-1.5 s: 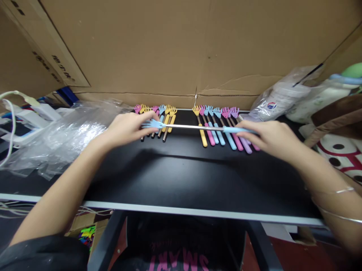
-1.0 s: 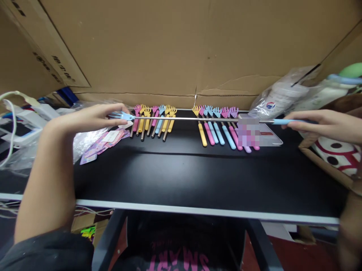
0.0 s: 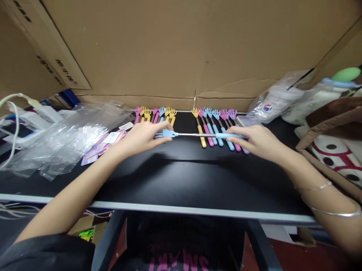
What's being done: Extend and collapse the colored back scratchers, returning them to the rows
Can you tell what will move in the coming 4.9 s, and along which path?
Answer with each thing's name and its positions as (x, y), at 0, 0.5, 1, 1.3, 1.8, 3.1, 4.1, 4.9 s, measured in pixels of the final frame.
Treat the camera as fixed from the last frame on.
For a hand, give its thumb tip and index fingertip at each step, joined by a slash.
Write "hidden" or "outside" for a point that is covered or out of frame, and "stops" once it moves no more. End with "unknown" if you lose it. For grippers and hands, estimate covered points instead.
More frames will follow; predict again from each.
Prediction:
light blue telescopic back scratcher: (201, 135) (200, 139) (207, 121) (210, 121) (206, 124) (205, 127) (209, 120) (210, 109)
left hand: (172, 139)/(169, 133) (178, 143)/(175, 138) (147, 123)/(143, 117) (135, 122)/(130, 115) unknown
right hand: (225, 139)/(225, 140) (221, 142)/(222, 142) (264, 128)/(260, 129) (283, 130)/(279, 130) (259, 129)/(257, 129) (269, 132)/(268, 135) (285, 125)/(289, 119) (300, 105)/(305, 106)

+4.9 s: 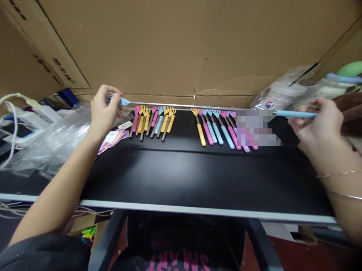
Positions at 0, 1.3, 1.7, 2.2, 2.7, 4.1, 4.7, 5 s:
light blue telescopic back scratcher: (209, 108) (207, 119) (211, 110) (209, 111) (200, 126) (207, 109) (201, 129) (201, 126)
left hand: (126, 99)/(126, 99) (160, 117)/(158, 116) (157, 107)/(150, 107) (144, 101)/(139, 103) (169, 127)/(167, 122) (141, 101)/(137, 105) (169, 125)/(165, 124) (166, 119)/(163, 121)
right hand: (303, 102)/(308, 103) (249, 122)/(248, 120) (266, 102)/(279, 104) (274, 103)/(288, 107) (232, 128)/(231, 128) (273, 100)/(271, 107) (235, 128)/(231, 129) (241, 123)/(234, 125)

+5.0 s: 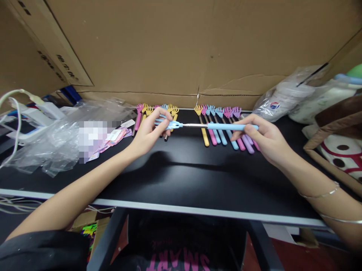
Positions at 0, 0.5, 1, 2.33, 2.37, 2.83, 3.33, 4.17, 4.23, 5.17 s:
light blue telescopic back scratcher: (206, 126) (211, 108) (207, 109) (217, 103) (217, 104) (205, 113) (205, 130) (211, 118) (211, 120) (212, 110)
left hand: (170, 118)/(167, 120) (142, 97)/(133, 97) (135, 95)/(129, 98) (122, 84)/(124, 96) (122, 86)/(124, 96) (149, 105)/(147, 107) (174, 133)/(176, 126) (152, 118)/(153, 117) (150, 115)/(151, 116) (146, 104)/(144, 109)
right hand: (248, 124)/(239, 126) (288, 101)/(291, 108) (283, 104)/(288, 112) (315, 100)/(316, 105) (312, 101)/(315, 106) (275, 107)/(266, 112) (241, 128)/(233, 127) (269, 122)/(271, 130) (273, 120)/(276, 129) (292, 112)/(291, 125)

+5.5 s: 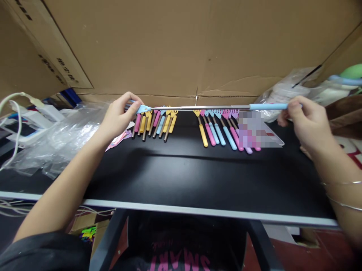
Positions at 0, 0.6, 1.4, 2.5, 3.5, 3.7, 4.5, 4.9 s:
light blue telescopic back scratcher: (210, 108) (207, 127) (206, 116) (202, 129) (207, 115) (211, 112) (206, 136) (214, 118)
left hand: (142, 102)/(140, 107) (169, 126)/(169, 120) (147, 106)/(147, 108) (168, 126)/(166, 122) (150, 117)/(148, 111) (147, 118)/(145, 112) (175, 139)/(176, 134) (158, 122)/(155, 115)
right hand: (290, 102)/(288, 116) (245, 128)/(238, 131) (274, 122)/(269, 130) (247, 132)/(240, 141) (281, 119)/(271, 127) (288, 117)/(279, 121) (239, 141)/(229, 139) (277, 121)/(270, 125)

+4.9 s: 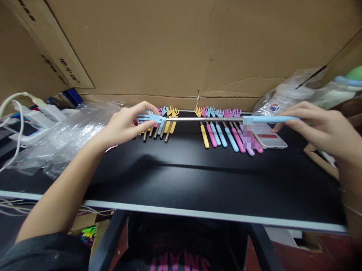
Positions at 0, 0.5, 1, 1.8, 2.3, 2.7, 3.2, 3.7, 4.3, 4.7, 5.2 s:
light blue telescopic back scratcher: (216, 119) (215, 113) (209, 114) (202, 141) (204, 124) (208, 120) (203, 117) (199, 120) (202, 142) (206, 138) (206, 126)
left hand: (159, 123)/(156, 116) (141, 116)/(139, 111) (146, 117)/(143, 112) (175, 140)/(173, 136) (158, 126)/(155, 122) (132, 121)/(132, 119) (127, 120)/(128, 115) (132, 120)/(131, 116) (173, 140)/(173, 136) (171, 137)/(169, 131) (153, 128)/(150, 123)
right hand: (281, 123)/(273, 127) (298, 118)/(290, 121) (281, 119)/(277, 119) (232, 145)/(228, 148) (261, 132)/(261, 137) (295, 126)/(295, 131) (286, 122)/(289, 124) (275, 130)/(277, 135) (236, 148)/(233, 152) (243, 142)/(238, 143) (267, 130)/(264, 130)

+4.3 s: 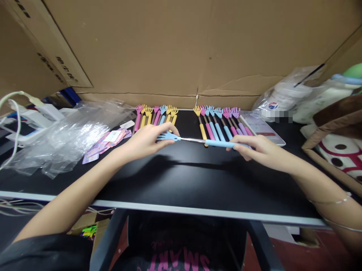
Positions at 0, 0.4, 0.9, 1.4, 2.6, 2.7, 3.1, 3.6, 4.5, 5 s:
light blue telescopic back scratcher: (201, 141) (205, 136) (205, 124) (203, 142) (204, 122) (205, 121) (203, 139) (203, 139) (201, 150) (200, 154)
left hand: (173, 139)/(172, 135) (170, 136)/(169, 130) (152, 127)/(150, 122) (177, 143)/(175, 139) (148, 125)/(145, 120) (149, 124)/(146, 120) (178, 142)/(176, 138) (178, 141)/(176, 136) (177, 147)/(177, 142) (177, 147)/(176, 143)
right hand: (235, 146)/(232, 150) (242, 140)/(237, 141) (266, 128)/(262, 129) (231, 148)/(230, 147) (272, 126)/(268, 126) (269, 126)/(265, 127) (233, 144)/(233, 147) (232, 143)/(229, 144) (225, 158)/(226, 154) (223, 167)/(220, 159)

